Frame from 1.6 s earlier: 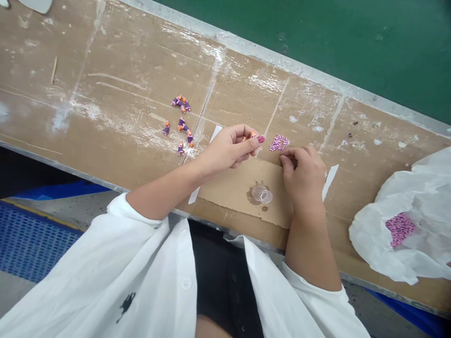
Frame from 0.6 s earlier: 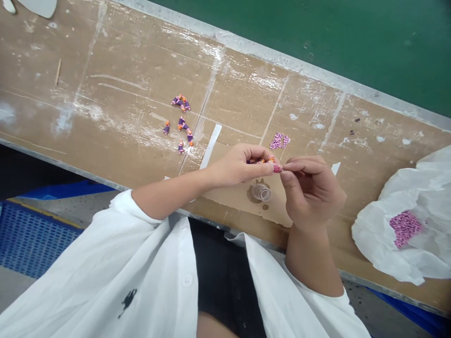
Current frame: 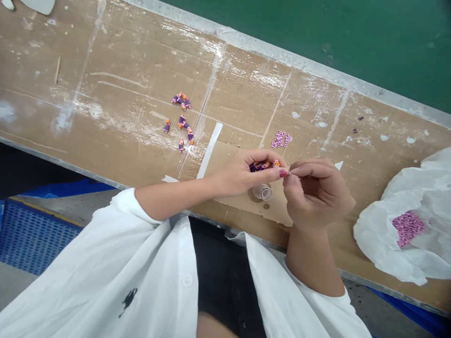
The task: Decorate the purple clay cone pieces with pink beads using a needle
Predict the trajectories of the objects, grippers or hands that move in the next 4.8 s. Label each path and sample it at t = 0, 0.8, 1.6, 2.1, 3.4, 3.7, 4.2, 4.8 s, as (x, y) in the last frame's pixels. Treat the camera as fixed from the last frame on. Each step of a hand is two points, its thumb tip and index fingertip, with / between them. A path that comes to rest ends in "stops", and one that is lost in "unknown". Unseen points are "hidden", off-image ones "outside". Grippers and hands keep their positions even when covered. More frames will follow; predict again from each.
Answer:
thin needle: (288, 173) (270, 195) (288, 183) (286, 184) (294, 175) (295, 176) (296, 172) (286, 145)
bunch of purple clay cones: (266, 165) (260, 153) (273, 181) (273, 183) (221, 104) (172, 93) (204, 114) (248, 143)
left hand: (302, 179)/(280, 176) (304, 163)/(273, 163) (306, 175)/(273, 181) (307, 180)/(274, 183) (226, 79)/(217, 105) (172, 47)/(179, 77) (194, 102)/(182, 106) (261, 127)/(255, 140)
right hand: (286, 172)/(288, 179) (274, 195)/(277, 204) (285, 182)/(282, 192) (284, 182)/(279, 194) (293, 178)/(296, 175) (294, 178)/(298, 175) (294, 175)/(295, 175) (285, 149)/(282, 151)

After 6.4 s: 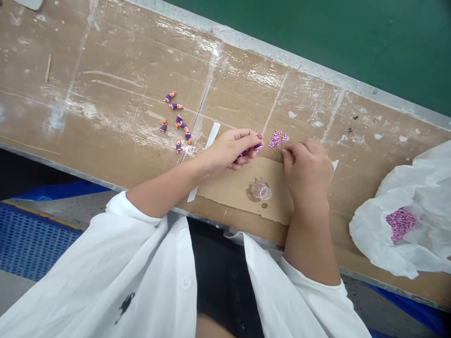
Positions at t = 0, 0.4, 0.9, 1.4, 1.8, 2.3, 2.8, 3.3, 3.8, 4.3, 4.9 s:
thin needle: (281, 147) (286, 165) (288, 176) (287, 178) (288, 182) (295, 189) (267, 194) (287, 186) (283, 187) (285, 187) (310, 180)
bunch of purple clay cones: (250, 150) (261, 156) (272, 171) (261, 169) (261, 173) (258, 158) (256, 148) (270, 183) (267, 175) (268, 174) (236, 137)
left hand: (263, 138)/(255, 150) (292, 168)/(266, 167) (307, 183)/(276, 183) (292, 185)/(275, 182) (291, 185)/(278, 187) (300, 165)/(273, 168) (289, 149)/(267, 155) (307, 177)/(276, 184) (310, 186)/(272, 187) (307, 190)/(276, 186) (248, 104)/(234, 127)
right hand: (285, 151)/(281, 156) (296, 154)/(297, 163) (288, 176)/(287, 179) (279, 179)/(286, 177) (283, 180)/(287, 185) (291, 187)/(299, 197) (270, 192)/(272, 203) (283, 184)/(282, 192) (281, 185)/(276, 194) (281, 187)/(284, 193) (307, 182)/(313, 184)

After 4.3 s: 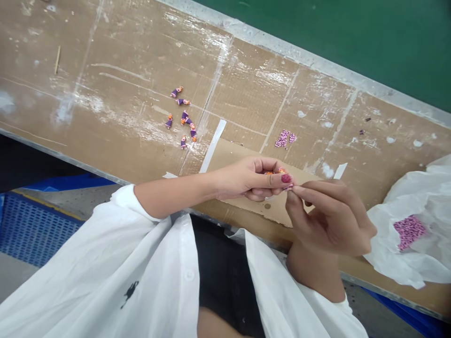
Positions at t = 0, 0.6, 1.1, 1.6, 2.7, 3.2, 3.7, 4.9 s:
thin needle: (292, 188) (319, 181) (320, 181) (323, 182) (288, 146) (282, 172) (284, 174) (297, 189)
bunch of purple clay cones: (275, 174) (243, 135) (254, 49) (250, 76) stops
purple clay cone piece: (176, 93) (176, 93) (174, 83) (172, 72) (273, 154) (279, 169) stops
left hand: (317, 191)/(282, 186) (257, 101)/(241, 124) (257, 28)/(255, 51) (179, 83)/(178, 77) (276, 156)/(274, 158) (303, 178)/(273, 178) (291, 173)/(272, 178) (295, 171)/(280, 166)
right hand: (287, 188)/(290, 194) (315, 184)/(322, 185) (319, 184)/(319, 194) (317, 185)/(315, 196) (287, 152)/(286, 155) (281, 174)/(277, 179) (281, 176)/(282, 179) (294, 186)/(299, 202)

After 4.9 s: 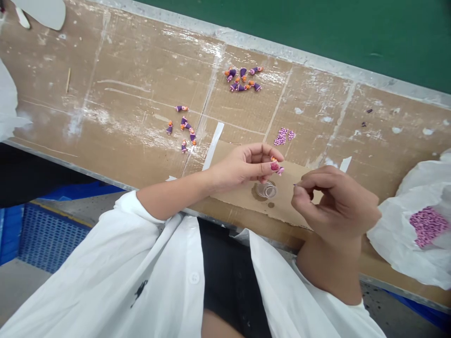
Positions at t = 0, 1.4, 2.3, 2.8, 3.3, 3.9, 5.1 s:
thin needle: (296, 185) (308, 186) (308, 167) hidden hidden (285, 143) (289, 143)
purple clay cone piece: (184, 122) (184, 122) (186, 128) hidden hidden (269, 145) (270, 148)
left hand: (290, 167)/(278, 163) (295, 176)/(277, 169) (189, 132)/(188, 135) (192, 142)/(198, 142) (201, 135)/(205, 140) (284, 143)/(268, 139) (287, 149)/(270, 151)
right hand: (293, 183)/(299, 198) (307, 179)/(315, 178) (313, 168)/(306, 177) unknown

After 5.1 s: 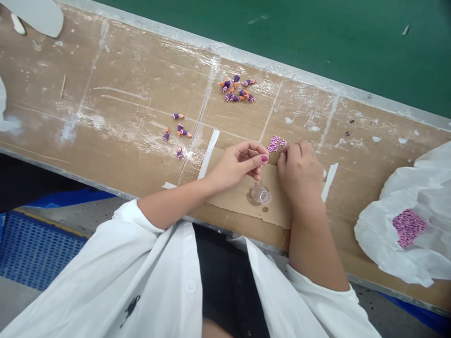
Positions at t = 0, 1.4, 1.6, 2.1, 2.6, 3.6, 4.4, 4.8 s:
thin needle: (282, 150) (277, 179) (279, 184) (266, 196) (284, 188) (278, 186) (288, 188) (304, 191)
purple clay cone piece: (264, 158) (271, 177) (273, 181) (263, 155) (272, 179) (270, 180) (274, 184) (272, 177)
left hand: (280, 158)/(264, 158) (277, 182)/(272, 183) (281, 183)/(271, 184) (273, 157)/(271, 145) (282, 175)/(270, 168) (286, 179)/(270, 174) (293, 188)/(269, 175) (284, 180)/(265, 167)
right hand: (284, 154)/(279, 158) (275, 177)/(278, 186) (278, 184)/(283, 194) (270, 196)/(273, 207) (283, 186)/(281, 198) (277, 184)/(273, 192) (281, 189)/(286, 194) (304, 192)/(299, 195)

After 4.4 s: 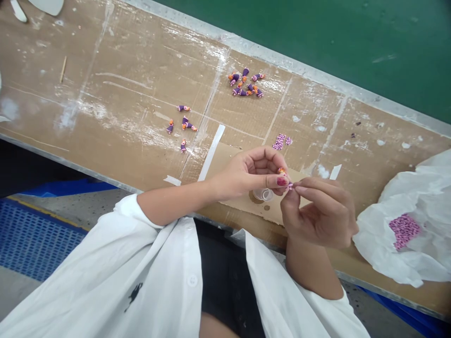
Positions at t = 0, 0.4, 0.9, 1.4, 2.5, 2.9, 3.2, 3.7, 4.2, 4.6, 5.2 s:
thin needle: (294, 186) (310, 189) (326, 191) (325, 182) (281, 146) (290, 169) (290, 175) (293, 175) (290, 182) (292, 189) (271, 196)
purple clay cone piece: (285, 179) (282, 170) (258, 89) hidden hidden hidden hidden hidden hidden hidden hidden
purple clay cone piece: (183, 108) (183, 108) (183, 108) (181, 107) (297, 152) (286, 166) (284, 178) (290, 173) (286, 179) (283, 155) (279, 148)
left hand: (304, 185)/(275, 171) (294, 176)/(272, 164) (258, 95)/(259, 88) (177, 105)/(177, 106) (306, 154)/(286, 144) (300, 174)/(284, 171) (303, 179)/(284, 180) (309, 183)/(284, 179) (293, 186)/(283, 186) (290, 160)/(286, 162) (285, 154)/(279, 144)
right hand: (286, 187)/(293, 191) (309, 190)/(305, 192) (326, 191)/(322, 201) (321, 185)/(325, 188) (280, 151)/(274, 155) (300, 162)/(298, 169) (290, 175)/(290, 178) (286, 177)/(292, 177) (287, 181)/(290, 187) (290, 186)/(293, 197) (276, 195)/(278, 205)

